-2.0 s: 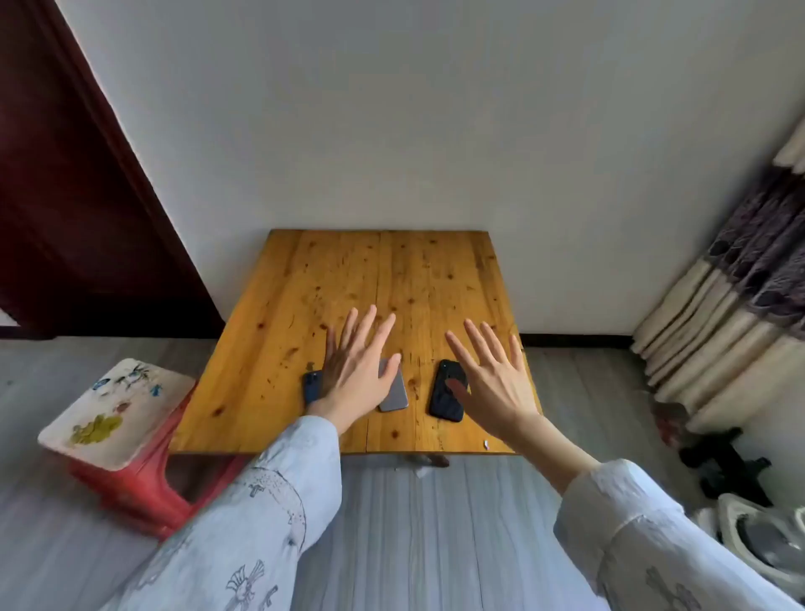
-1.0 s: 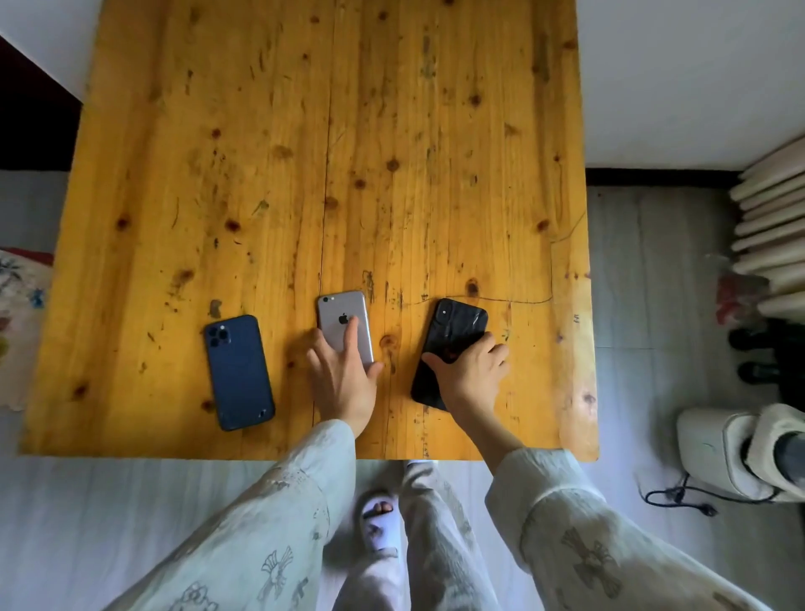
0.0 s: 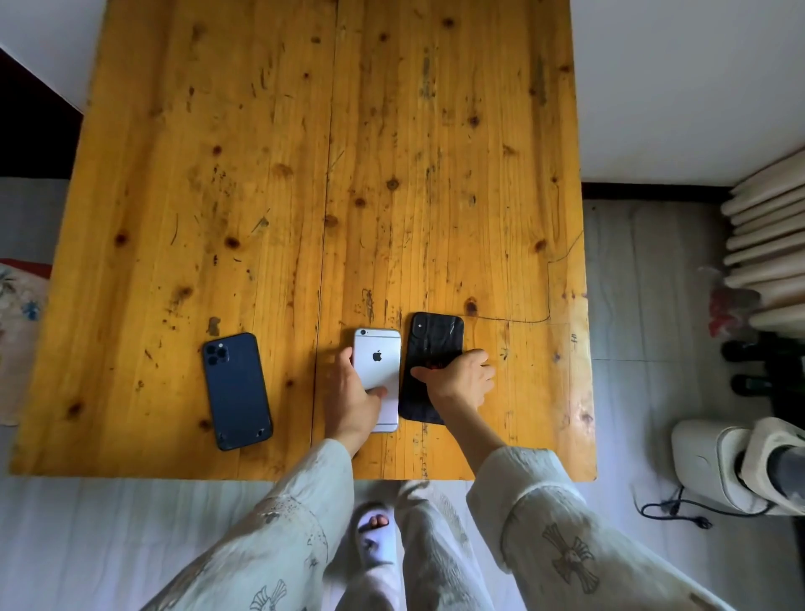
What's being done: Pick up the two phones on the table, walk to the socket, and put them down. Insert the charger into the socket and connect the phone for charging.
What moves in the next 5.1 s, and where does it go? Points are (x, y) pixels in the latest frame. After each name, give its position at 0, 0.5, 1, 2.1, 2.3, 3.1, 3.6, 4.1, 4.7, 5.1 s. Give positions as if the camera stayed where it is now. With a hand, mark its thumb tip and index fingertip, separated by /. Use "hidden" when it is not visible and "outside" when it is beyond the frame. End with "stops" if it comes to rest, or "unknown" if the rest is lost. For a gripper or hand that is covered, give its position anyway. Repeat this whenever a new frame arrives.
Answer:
silver iPhone: (376, 379) (376, 391) (513, 499) hidden hidden hidden hidden hidden hidden outside
black phone with spider case: (431, 367) (438, 379) outside hidden hidden hidden hidden hidden hidden outside
left hand: (379, 390)/(354, 345) (369, 388)/(358, 371) (512, 510)/(523, 483) unknown
right hand: (413, 368)/(466, 361) (444, 376)/(447, 374) outside unknown

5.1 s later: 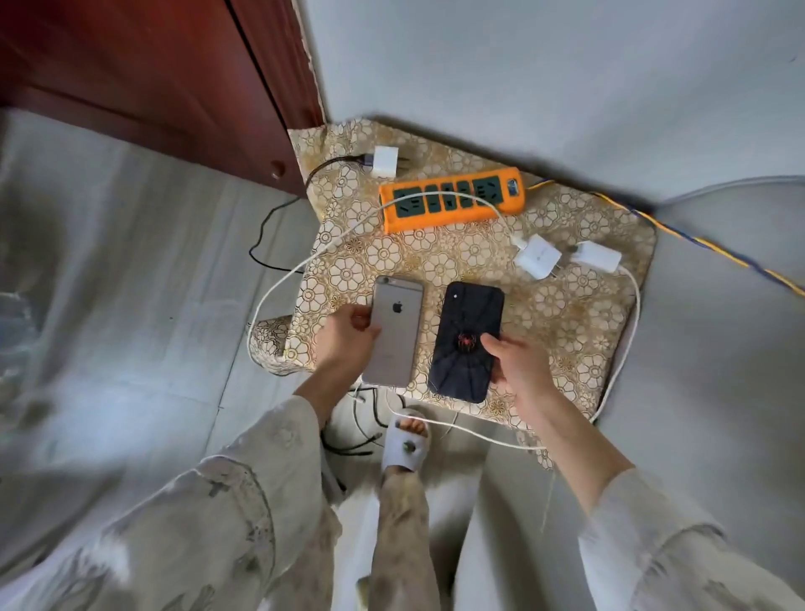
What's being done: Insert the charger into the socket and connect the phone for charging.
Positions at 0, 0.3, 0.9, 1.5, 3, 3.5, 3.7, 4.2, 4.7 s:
small white charger: (385, 161) (385, 161) (384, 161) (409, 170) (418, 180) (417, 193) stops
black multi-head charging cable: (267, 224) (267, 224) (265, 217) (278, 210) (317, 181) (325, 210) (326, 208) (325, 215) (321, 217)
left hand: (376, 327)/(370, 313) (368, 330)/(376, 304) (351, 358)/(347, 284) (351, 359)/(346, 283) (362, 352)/(327, 251) (360, 350)/(325, 250) stops
right hand: (480, 337)/(481, 332) (483, 331)/(488, 333) (383, 161)/(381, 132) (415, 181)/(410, 149) (423, 195)/(408, 162) (423, 213)/(412, 178) (416, 212)/(417, 174) (417, 212)/(416, 176) (416, 210)/(413, 184)

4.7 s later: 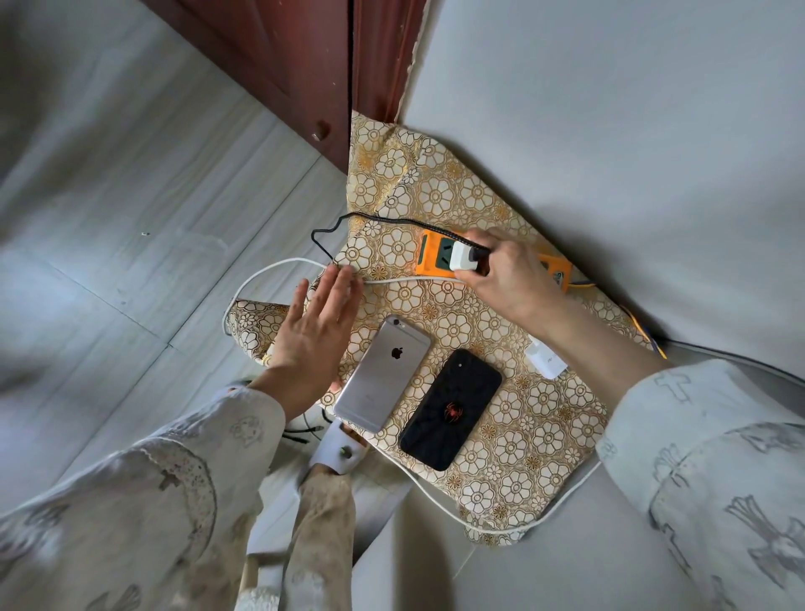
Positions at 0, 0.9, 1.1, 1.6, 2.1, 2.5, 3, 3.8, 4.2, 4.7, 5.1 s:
black multi-head charging cable: (352, 215) (340, 225) (318, 227) (332, 261) (207, 242) (44, 408) hidden hidden hidden hidden hidden
left hand: (341, 376)/(352, 272) (347, 344)/(361, 279) (325, 335)/(357, 309) (314, 271)/(297, 234) (179, 256)/(200, 252) (49, 317)/(90, 328) outside unknown
right hand: (458, 269)/(465, 239) (390, 233)/(406, 184) (387, 227)/(388, 228) (419, 266)/(400, 271) (332, 370)/(346, 323) (3, 448)/outside unknown

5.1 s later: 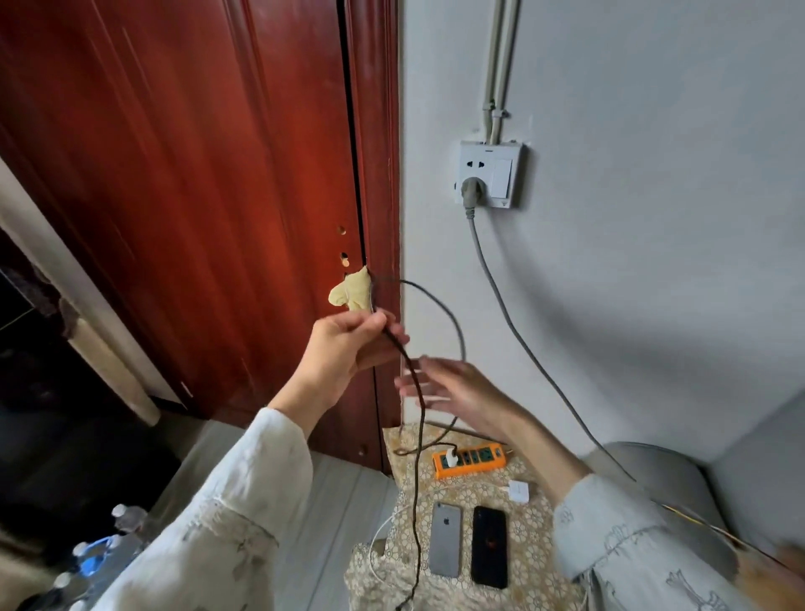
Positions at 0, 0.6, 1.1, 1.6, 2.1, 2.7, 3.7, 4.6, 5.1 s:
black multi-head charging cable: (402, 349) (419, 317) (401, 310) (405, 273) (407, 298) (419, 301) (404, 333) (418, 339) (432, 380)
left hand: (383, 316)/(398, 325) (329, 306)/(321, 303) (360, 301)/(373, 303) (367, 316)/(364, 297) (342, 282)/(354, 291) (391, 300)/(404, 319) (360, 302)/(372, 320) (388, 332)/(393, 349) (404, 384)/(414, 394)
right hand: (414, 363)/(398, 369) (435, 331)/(422, 335) (416, 345)/(409, 351) (447, 325)/(437, 327) (451, 352)/(449, 358) (441, 309)/(431, 316) (435, 360)/(429, 366) (452, 349)/(456, 338) (470, 320)/(461, 320)

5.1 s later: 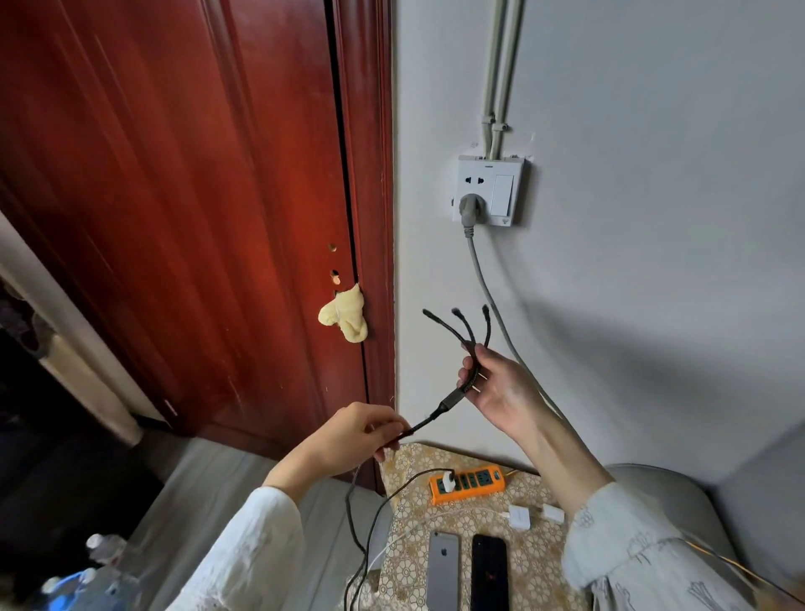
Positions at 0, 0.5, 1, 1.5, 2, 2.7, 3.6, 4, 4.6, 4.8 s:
silver iPhone: (443, 571) (443, 571) (443, 571) (443, 571) (443, 571) (439, 563) (415, 555) (419, 552) (419, 561) (431, 556)
black multi-head charging cable: (430, 417) (435, 437) (409, 467) (396, 477) (345, 552) (360, 579) (364, 554) stops
left hand: (400, 422)/(410, 432) (395, 349)/(405, 351) (380, 376)/(395, 386) (352, 399)/(363, 385) (367, 462)/(382, 470) (365, 594)/(373, 596) (390, 575)/(398, 565) (391, 578)/(398, 574) (398, 592)/(402, 594) (407, 607)/(405, 589)
right hand: (471, 349)/(460, 350) (422, 403)/(408, 395) (426, 371)/(410, 364) (401, 381)/(401, 384) (402, 439)/(399, 444) (423, 559)/(462, 555) (411, 538)/(417, 553) (416, 536)/(421, 550) (409, 549)/(418, 561) (417, 543)/(446, 555)

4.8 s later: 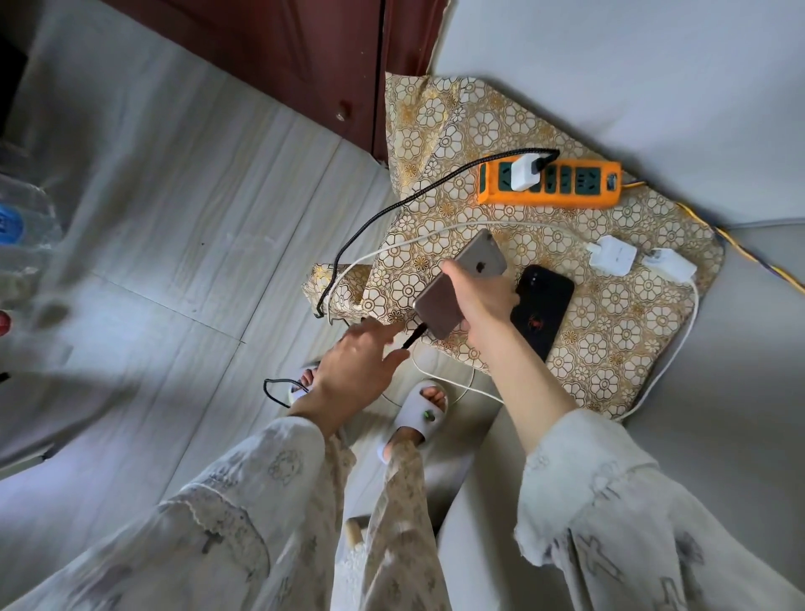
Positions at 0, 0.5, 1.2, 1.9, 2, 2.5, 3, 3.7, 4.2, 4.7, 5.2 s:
silver iPhone: (458, 283) (449, 276) (438, 271) stops
black multi-head charging cable: (346, 252) (369, 225) stops
large white charger: (613, 256) (613, 256) (613, 252) (584, 171) (577, 167) (568, 174) stops
white charging cable: (409, 239) (409, 239) (430, 234) (463, 220) (456, 219) (448, 225) (448, 219) (429, 242) (380, 281) (298, 316) outside
left hand: (405, 346)/(406, 317) (388, 341)/(385, 287) (446, 318)/(456, 271) (468, 321)/(454, 267) (469, 321)/(454, 267) (456, 318)/(455, 265) (451, 316)/(454, 264) (362, 344)/(390, 313) (342, 333)/(341, 294) (331, 300)/(356, 333) unknown
right hand: (440, 263)/(479, 283) (424, 266)/(487, 260) (587, 268)/(602, 236) (574, 195)/(586, 154) (567, 192)/(577, 148) (563, 196)/(567, 154) (559, 189)/(555, 155) (430, 240)/(433, 241) (417, 260)/(403, 262) (456, 407)/(432, 341) outside/(769, 568)

